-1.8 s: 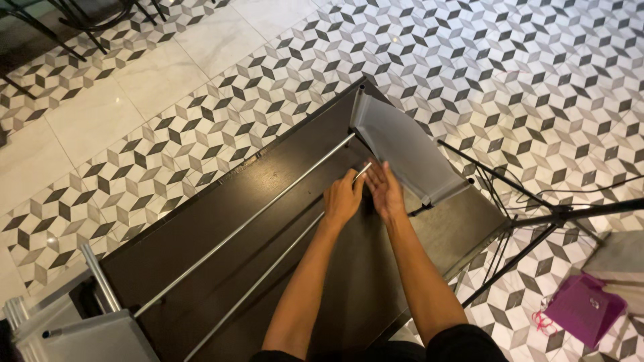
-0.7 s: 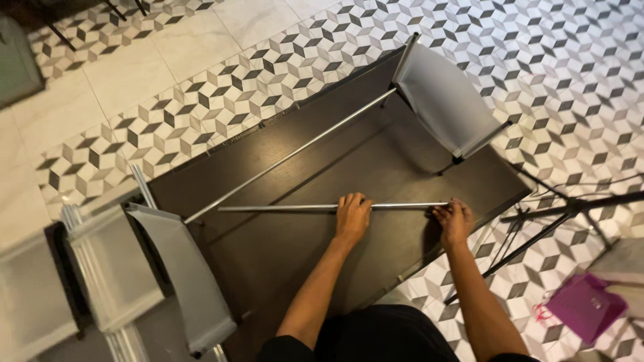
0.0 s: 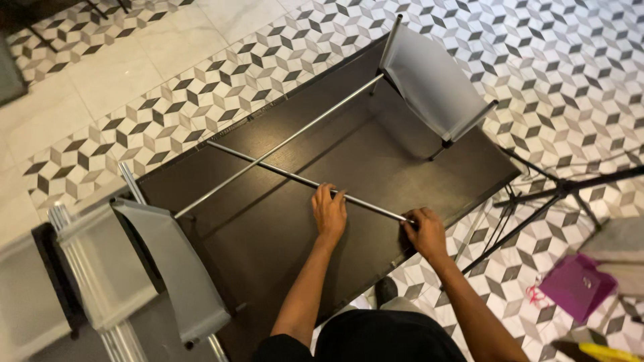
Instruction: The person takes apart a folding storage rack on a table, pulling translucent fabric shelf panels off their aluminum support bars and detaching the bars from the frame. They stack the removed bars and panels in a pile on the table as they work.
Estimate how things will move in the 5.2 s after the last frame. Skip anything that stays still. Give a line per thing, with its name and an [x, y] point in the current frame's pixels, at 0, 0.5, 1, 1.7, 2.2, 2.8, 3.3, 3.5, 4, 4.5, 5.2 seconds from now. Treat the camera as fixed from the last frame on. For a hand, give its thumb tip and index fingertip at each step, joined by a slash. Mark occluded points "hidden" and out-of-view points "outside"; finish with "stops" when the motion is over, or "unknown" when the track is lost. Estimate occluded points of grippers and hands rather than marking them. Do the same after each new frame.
long aluminum rod: [312, 183] [313, 205] [312, 243] [344, 288] [342, 275] [159, 314] [127, 301] [137, 284] [177, 251] [188, 260] [178, 269]
left hand: [345, 199]/[345, 190] [374, 241]/[358, 226] [376, 294]/[356, 282] outside outside outside outside [228, 361]/[215, 347] outside/[180, 347] [212, 361]/[186, 342] [213, 359]/[187, 341]
right hand: [403, 222]/[408, 216] [403, 257]/[407, 250] [393, 320]/[394, 310] [330, 339]/[323, 331] outside outside outside outside/[219, 361] [230, 334]/[226, 314] [228, 326]/[227, 307] [224, 328]/[220, 311]

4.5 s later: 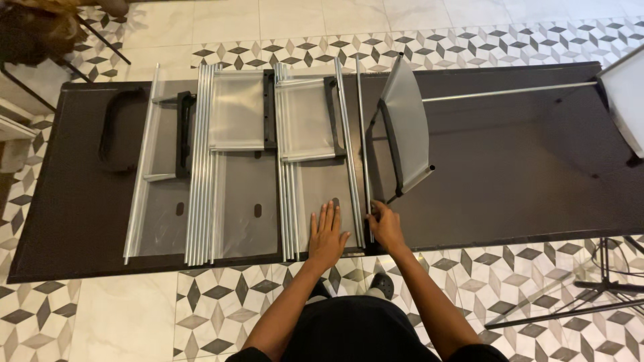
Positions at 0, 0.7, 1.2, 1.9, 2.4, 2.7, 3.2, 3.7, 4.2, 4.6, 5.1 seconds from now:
long aluminum rod: [503, 93] [503, 93] [503, 93] [503, 93] [503, 93] [503, 93] [503, 93] [503, 93] [503, 93] [503, 93] [525, 87]
left hand: [349, 232]/[337, 207] [350, 232]/[337, 207] [350, 231]/[337, 206] [350, 231]/[339, 206] [419, 264]/[417, 237] [436, 264]/[433, 242] [464, 259]/[456, 241] [471, 223]/[467, 207] [467, 195]/[462, 181] [460, 161]/[450, 147] [434, 143]/[420, 121]
right hand: [368, 215]/[372, 202] [364, 215]/[366, 201] [364, 219]/[367, 206] [383, 225]/[386, 212] [434, 249]/[436, 233] [459, 254]/[460, 239] [494, 256]/[494, 240] [494, 222]/[493, 208] [488, 189]/[484, 178] [495, 141]/[492, 129] [490, 96]/[480, 90]

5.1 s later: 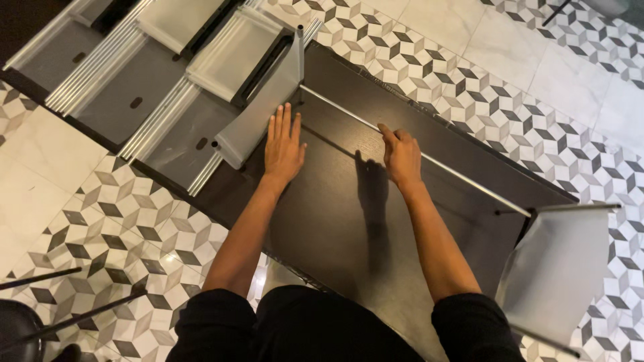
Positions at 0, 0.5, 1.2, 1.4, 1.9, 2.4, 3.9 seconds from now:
long aluminum rod: [416, 151] [417, 173] [419, 167] [421, 164] [421, 164] [421, 164] [415, 162]
translucent end panel with black bracket and legs: [555, 277] [555, 277] [555, 277] [555, 277] [555, 277] [555, 277] [561, 190]
right hand: [385, 139]/[380, 126] [371, 147]/[370, 136] [309, 97]/[314, 94] [310, 98]/[317, 95] [311, 98]/[318, 98] [311, 101]/[320, 99] [309, 120]/[316, 119]

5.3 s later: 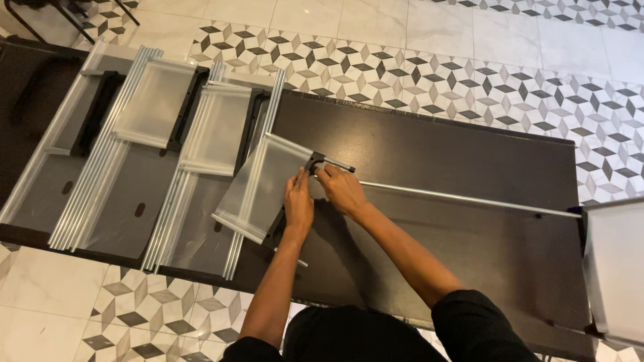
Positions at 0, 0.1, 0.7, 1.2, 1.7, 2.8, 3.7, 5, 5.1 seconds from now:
long aluminum rod: [448, 196] [447, 196] [442, 193] [435, 191] [446, 194] [427, 201] [395, 250] [386, 256] [385, 255]
translucent end panel with black bracket and legs: [615, 269] [615, 269] [615, 269] [615, 269] [615, 269] [615, 269] [600, 212] [592, 212] [591, 212]
left hand: [302, 193]/[305, 169] [303, 195]/[305, 173] [312, 186]/[309, 175] [308, 181]/[305, 176] [343, 183]/[328, 167] [450, 209]/[450, 197] [491, 191]/[478, 189] stops
right hand: [319, 180]/[321, 175] [319, 181]/[320, 176] [317, 185]/[314, 177] [379, 190]/[378, 180] [441, 196]/[442, 187] [562, 222]/[546, 210] [520, 187]/[503, 180] stops

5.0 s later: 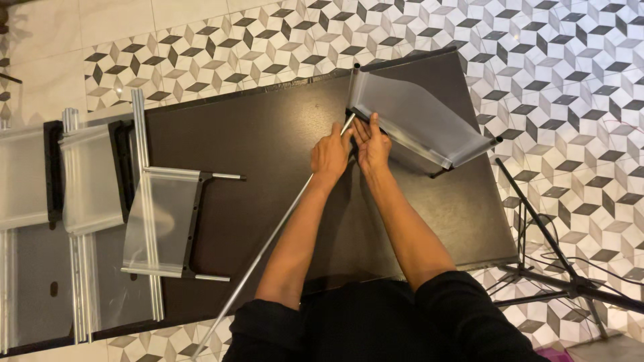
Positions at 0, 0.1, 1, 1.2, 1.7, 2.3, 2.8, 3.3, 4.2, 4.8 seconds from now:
long aluminum rod: [273, 238] [270, 238] [278, 237] [275, 235] [271, 243] [276, 247] [273, 248] [272, 249] [280, 187] [270, 177]
left hand: [348, 133]/[338, 134] [347, 130]/[339, 134] [343, 127]/[344, 145] [345, 127]/[341, 134] [343, 136]/[343, 153] [334, 135]/[333, 150] [332, 138]/[332, 154] [331, 136]/[330, 150] [269, 203]/[273, 203] [257, 244]/[258, 236]
right hand: [375, 117]/[365, 120] [375, 116]/[365, 119] [372, 120]/[361, 123] [373, 121]/[363, 123] [377, 117]/[364, 121] [373, 119]/[364, 125] [371, 135]/[370, 138] [319, 200]/[313, 193] [288, 162]/[286, 163] [270, 196]/[271, 192]

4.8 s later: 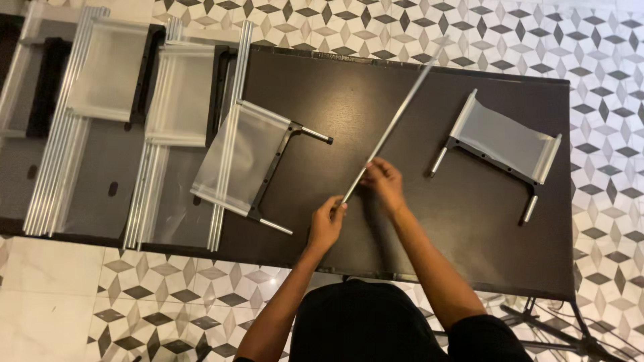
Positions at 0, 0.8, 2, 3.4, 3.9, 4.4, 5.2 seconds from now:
long aluminum rod: [232, 137] [232, 137] [232, 137] [264, 133] [248, 127] stops
long aluminum rod: [378, 147] [363, 154] [235, 119] [269, 133] [253, 126] stops
translucent end panel with black bracket and legs: [245, 160] [245, 160] [299, 148] [325, 144] stops
left hand: [345, 204]/[344, 198] [336, 246]/[331, 239] [226, 224]/[227, 216] [254, 226]/[247, 210] [236, 218]/[228, 202] [234, 220]/[229, 202] [250, 222]/[244, 202]
right hand: [370, 164]/[368, 162] [342, 211]/[340, 197] [308, 212]/[305, 201] [269, 192]/[277, 173] [251, 192]/[257, 178] [249, 187]/[257, 168] [309, 192]/[312, 171]

